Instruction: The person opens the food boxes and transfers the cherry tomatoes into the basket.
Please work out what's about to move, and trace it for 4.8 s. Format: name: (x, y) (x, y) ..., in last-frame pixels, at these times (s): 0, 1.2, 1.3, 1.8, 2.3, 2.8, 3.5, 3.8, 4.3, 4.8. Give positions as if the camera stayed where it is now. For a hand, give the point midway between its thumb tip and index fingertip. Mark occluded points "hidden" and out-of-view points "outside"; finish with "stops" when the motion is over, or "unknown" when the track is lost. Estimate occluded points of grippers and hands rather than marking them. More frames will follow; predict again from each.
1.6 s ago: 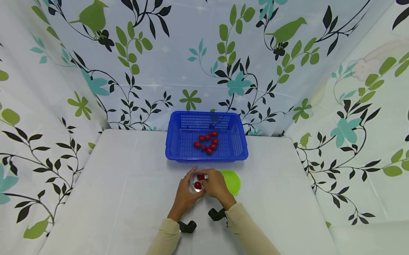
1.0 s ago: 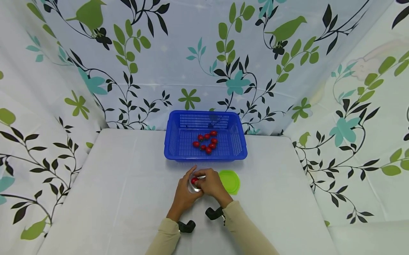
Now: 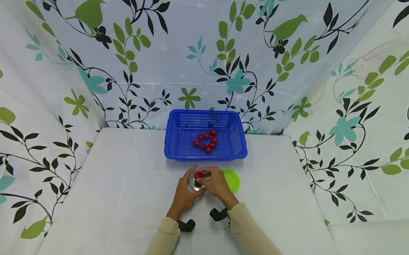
red cherry tomato: (198, 176) (204, 160) (203, 158) (205, 153) (206, 149) (206, 147) (208, 147) stops
right hand: (194, 176) (198, 159) (198, 158) (200, 152) (201, 148) (201, 147) (203, 146) stops

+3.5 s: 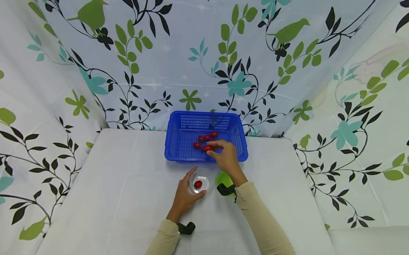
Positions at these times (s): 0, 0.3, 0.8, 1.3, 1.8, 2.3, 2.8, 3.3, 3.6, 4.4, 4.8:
red cherry tomato: (208, 149) (209, 148) (209, 148) (210, 149) (210, 147) (213, 142) (210, 140) (208, 138) stops
right hand: (203, 148) (204, 148) (205, 147) (206, 148) (205, 146) (207, 141) (205, 139) (204, 138) stops

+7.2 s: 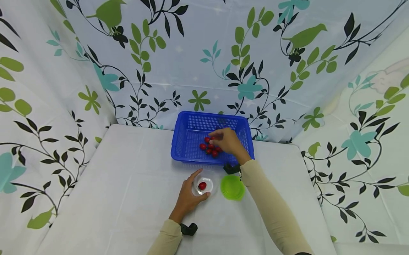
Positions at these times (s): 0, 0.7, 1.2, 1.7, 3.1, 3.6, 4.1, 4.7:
red cherry tomato: (202, 186) (202, 186) (202, 186) (202, 186) (200, 183) (203, 179) (205, 172) (208, 163)
right hand: (206, 139) (208, 156) (208, 168) (204, 175) (194, 184) (198, 179) (201, 173) (203, 162)

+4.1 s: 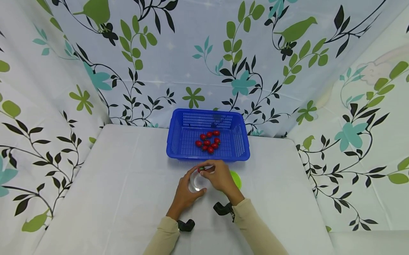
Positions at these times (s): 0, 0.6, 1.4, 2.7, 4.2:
red cherry tomato: (201, 169) (203, 159) (209, 137) (212, 132) (213, 138)
right hand: (196, 170) (198, 159) (205, 140) (208, 132) (208, 138)

